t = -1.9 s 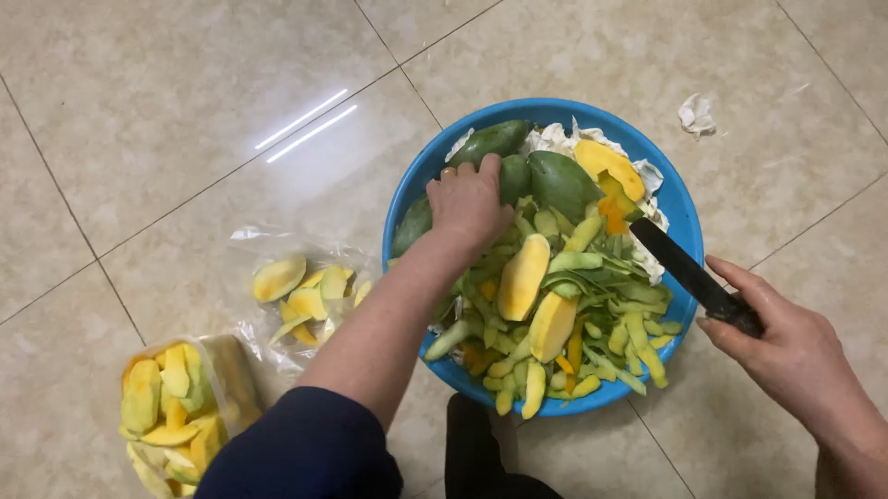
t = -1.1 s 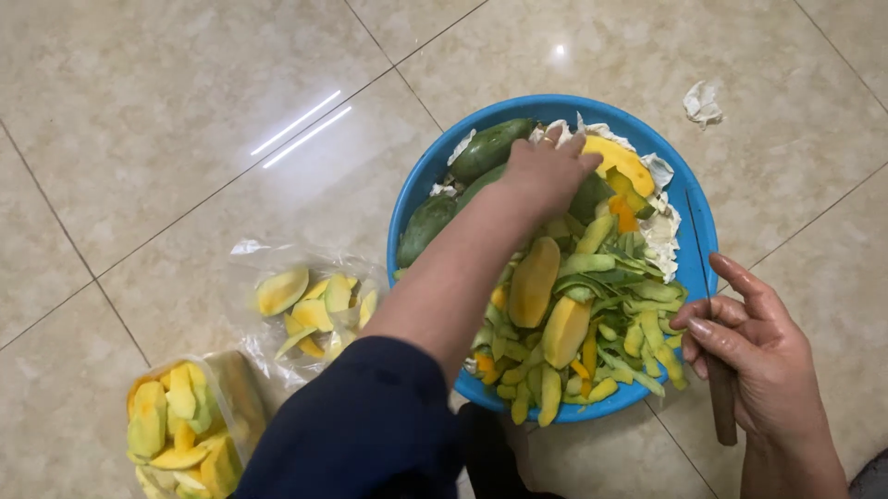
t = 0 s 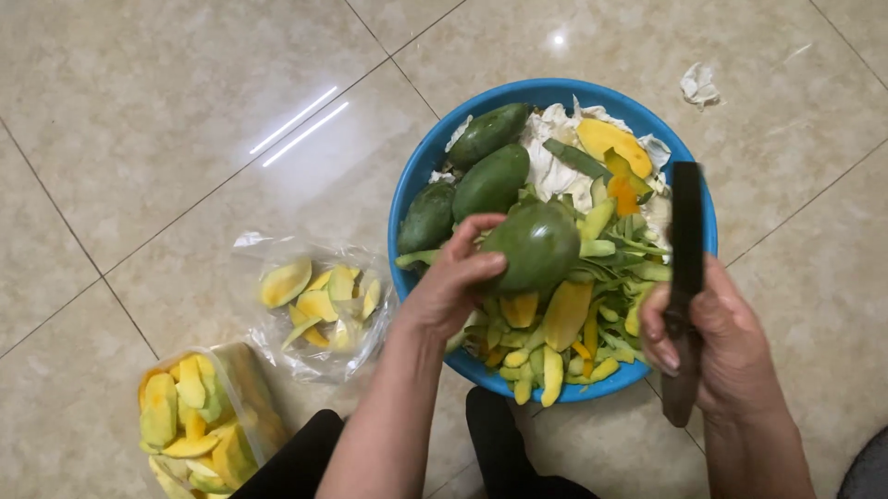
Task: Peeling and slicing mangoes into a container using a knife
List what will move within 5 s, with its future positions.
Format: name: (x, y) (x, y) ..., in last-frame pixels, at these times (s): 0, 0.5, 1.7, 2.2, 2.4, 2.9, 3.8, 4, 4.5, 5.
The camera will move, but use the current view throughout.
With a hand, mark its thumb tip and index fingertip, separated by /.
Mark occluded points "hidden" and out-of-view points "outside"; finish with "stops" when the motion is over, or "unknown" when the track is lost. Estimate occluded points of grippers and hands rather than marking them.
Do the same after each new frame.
black-bladed knife: (684, 291) (549, 361) (586, 368) (590, 332) (581, 326) (580, 305) (640, 348) (651, 384) (614, 362) (614, 303)
green mango: (530, 248) (502, 303) (528, 298) (539, 298) (543, 299) (549, 316) (536, 296) (539, 294) (531, 285) (537, 263)
left hand: (506, 268)/(508, 222) (449, 289)/(489, 263) (494, 264)/(520, 259) (513, 263)/(526, 255) (517, 266)/(536, 251) (530, 273)/(533, 269) (511, 264)/(535, 256) (501, 263)/(543, 257) (498, 251)/(527, 252) (515, 232)/(531, 217)
right hand: (697, 287)/(658, 235) (549, 410)/(547, 290) (569, 401)/(567, 322) (564, 358)/(583, 278) (559, 352)/(580, 274) (557, 331)/(567, 250) (651, 303)/(642, 376) (631, 366)/(634, 296) (597, 395)/(611, 308) (614, 321)/(599, 254)

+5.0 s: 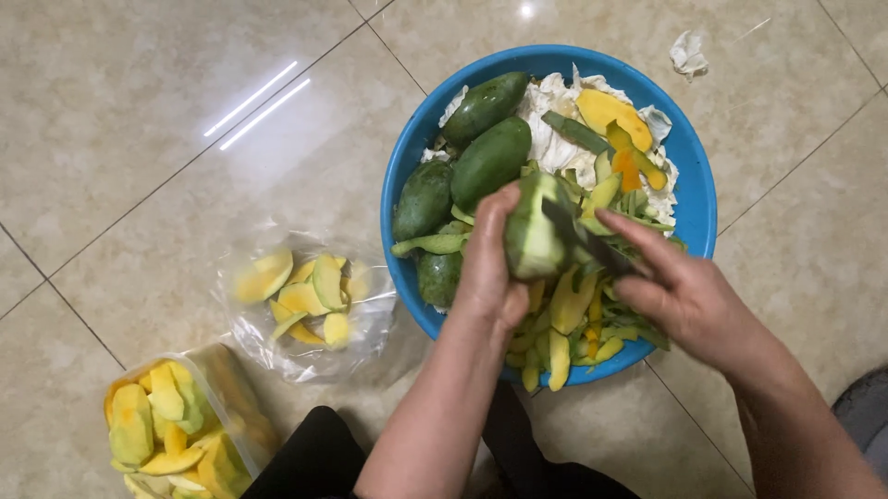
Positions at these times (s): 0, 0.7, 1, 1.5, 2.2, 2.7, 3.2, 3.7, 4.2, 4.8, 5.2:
black-bladed knife: (617, 263) (578, 231) (590, 229) (593, 220) (600, 293) (607, 287) (583, 252) (584, 233) (624, 252) (589, 311) (580, 288)
green mango: (540, 227) (535, 225) (539, 240) (536, 248) (535, 212) (527, 211) (530, 227) (539, 248) (537, 247) (524, 240) (528, 246)
left hand: (516, 195)/(526, 182) (516, 196)/(523, 183) (522, 211)/(526, 191) (522, 219)/(546, 196) (506, 172)/(535, 185) (494, 178)/(523, 176) (501, 203)/(511, 183) (521, 221)/(524, 198) (503, 220)/(526, 187) (493, 211)/(525, 209) (503, 222)/(515, 203)
right hand: (622, 280)/(597, 216) (570, 248)/(570, 189) (579, 212)/(566, 180) (591, 172)/(568, 204) (577, 326)/(591, 239) (587, 316)/(599, 233) (565, 269)/(564, 205) (580, 230)/(557, 186) (640, 215)/(574, 226) (574, 336)/(590, 259) (559, 314)/(568, 235)

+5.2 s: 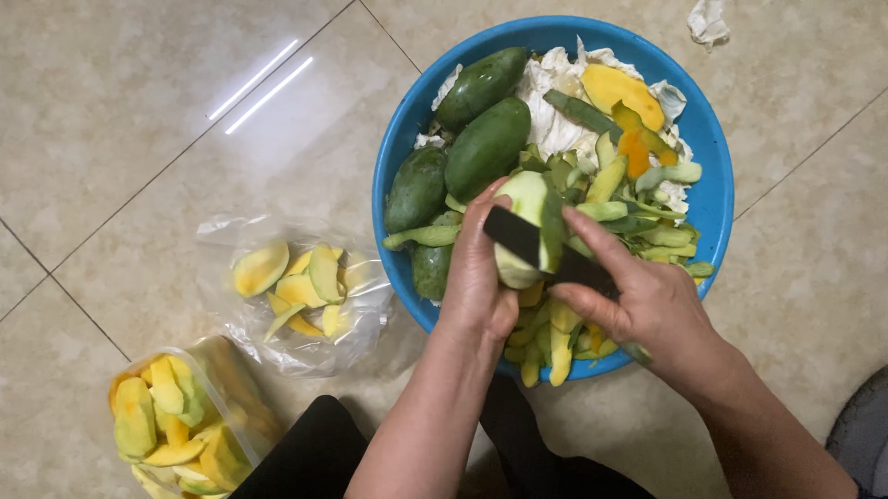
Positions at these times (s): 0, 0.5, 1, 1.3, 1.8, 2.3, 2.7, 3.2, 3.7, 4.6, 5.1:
black-bladed knife: (583, 272) (584, 261) (608, 238) (622, 253) (593, 284) (632, 286) (587, 323) (584, 288) (578, 265) (581, 235) (631, 308)
green mango: (527, 229) (530, 236) (552, 261) (536, 252) (520, 242) (529, 242) (519, 231) (525, 238) (531, 241) (529, 250) (527, 239)
left hand: (499, 204)/(513, 182) (504, 219)/(510, 185) (545, 236)/(551, 201) (517, 223)/(527, 196) (498, 228)/(507, 188) (505, 229)/(516, 186) (483, 208)/(517, 198) (493, 214)/(508, 210) (504, 213)/(511, 194) (506, 244)/(516, 200) (498, 223)/(509, 196)
right hand: (561, 300)/(570, 215) (570, 282)/(575, 210) (580, 195)/(563, 173) (625, 213)/(588, 206) (589, 301)/(586, 227) (613, 243)/(590, 197) (571, 351)/(584, 267) (567, 319)/(584, 233) (561, 289)/(561, 215) (571, 221)/(552, 181) (618, 264)/(591, 226)

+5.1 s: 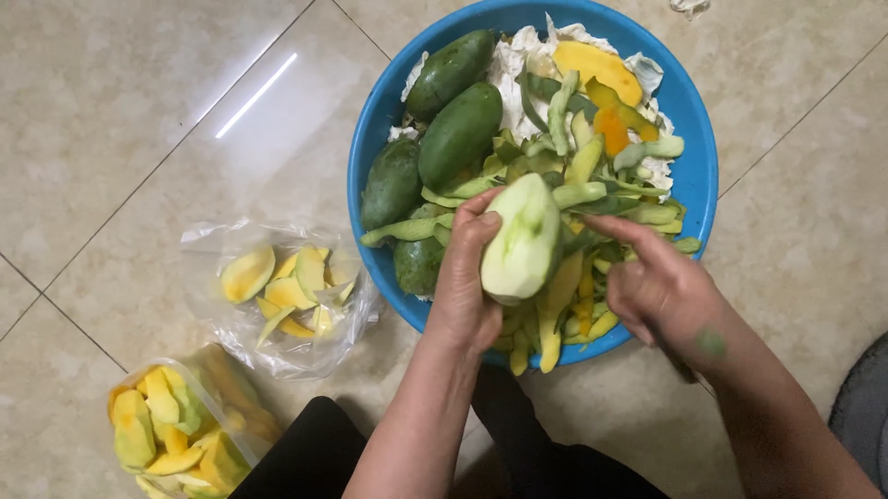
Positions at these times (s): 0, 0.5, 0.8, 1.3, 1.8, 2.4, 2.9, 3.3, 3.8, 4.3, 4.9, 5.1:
black-bladed knife: (634, 308) (636, 264) (600, 333) (579, 307) (583, 298) (585, 271) (597, 232) (582, 301) (616, 260) (574, 299) (560, 289) (558, 275)
green mango: (522, 238) (531, 248) (517, 233) (515, 242) (522, 243) (520, 237) (535, 262) (501, 231) (526, 247) (508, 232) (504, 233) (505, 240)
left hand: (490, 225)/(502, 193) (500, 238)/(514, 199) (480, 217)/(504, 200) (477, 216)/(494, 212) (486, 215)/(511, 208) (495, 224)/(500, 185) (512, 249)/(531, 202) (469, 219)/(482, 182) (498, 232)/(513, 192) (465, 209)/(490, 189) (461, 213)/(491, 192) (465, 223)/(489, 203)
right hand: (618, 263)/(589, 221) (612, 211)/(591, 170) (572, 369)/(584, 263) (556, 327)/(576, 244) (571, 340)/(575, 245) (562, 301)/(566, 219) (585, 201)/(552, 158) (566, 340)/(574, 239) (591, 211)/(570, 168) (579, 336)/(545, 249) (538, 326)/(555, 233) (538, 311)/(545, 218)

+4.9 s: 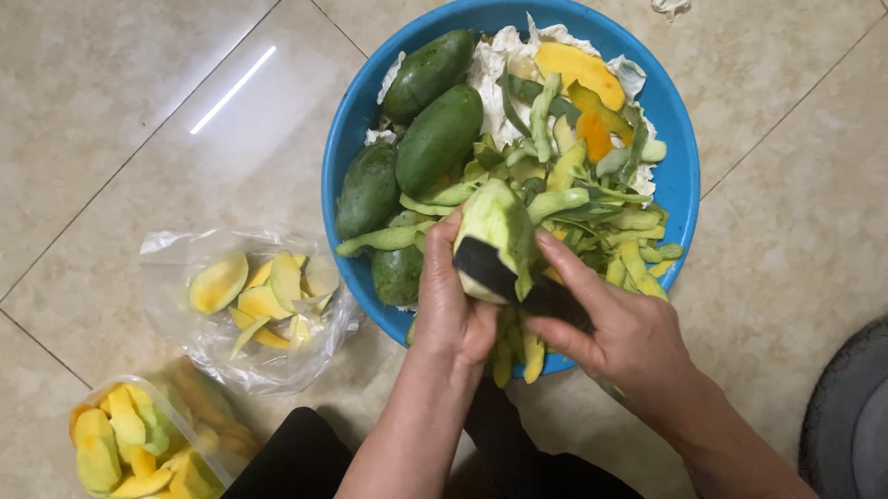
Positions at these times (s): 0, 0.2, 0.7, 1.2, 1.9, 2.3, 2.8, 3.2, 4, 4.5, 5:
black-bladed knife: (552, 298) (551, 284) (598, 264) (565, 263) (627, 310) (566, 315) (545, 281) (545, 291) (568, 252) (575, 250) (597, 281)
green mango: (495, 241) (496, 249) (518, 257) (507, 259) (511, 246) (507, 242) (493, 232) (497, 254) (522, 261) (510, 268) (508, 252)
left hand: (451, 221)/(483, 199) (456, 232)/(480, 210) (482, 247)/(516, 193) (477, 240)/(496, 204) (468, 210)/(502, 197) (466, 211)/(499, 208) (455, 211)/(477, 195) (456, 230)/(483, 221) (493, 243)/(511, 204) (482, 239)/(510, 208) (482, 237)/(495, 206)
right hand: (531, 336)/(546, 242) (530, 321)/(537, 226) (587, 222)/(568, 184) (551, 288)/(547, 216) (608, 306)/(592, 227) (550, 352)/(553, 267) (530, 323)/(535, 228) (534, 330)/(540, 228) (566, 274)/(549, 206) (556, 218)/(532, 199) (591, 306)/(598, 222)

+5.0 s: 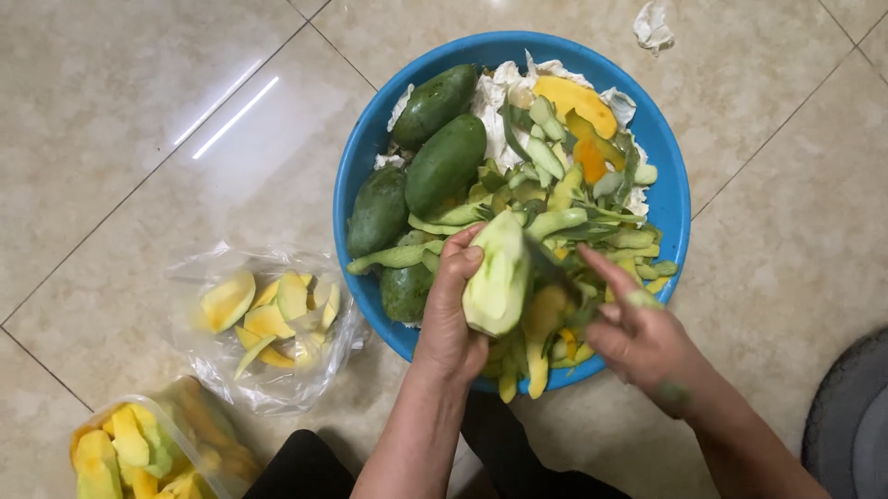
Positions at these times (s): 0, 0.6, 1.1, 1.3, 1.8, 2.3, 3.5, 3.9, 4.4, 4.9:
black-bladed knife: (583, 302) (629, 295) (590, 330) (587, 317) (587, 330) (550, 278) (586, 310) (630, 272) (593, 315) (582, 238)
green mango: (498, 273) (510, 272) (513, 253) (516, 258) (501, 252) (502, 270) (496, 271) (503, 273) (508, 266) (532, 291)
left hand: (474, 258)/(486, 230) (479, 252)/(499, 217) (472, 223)/(502, 216) (482, 232)/(493, 215) (463, 224)/(488, 202) (473, 256)/(484, 218) (465, 264)/(487, 226) (469, 260)/(495, 217) (486, 260)/(501, 216) (520, 285)/(529, 238)
right hand: (577, 325)/(582, 247) (618, 281)/(595, 222) (576, 364)/(590, 276) (568, 344)/(588, 261) (577, 366)/(578, 279) (546, 304)/(534, 240) (573, 340)/(569, 254) (629, 251)/(605, 208) (587, 346)/(588, 266) (576, 254)/(590, 196)

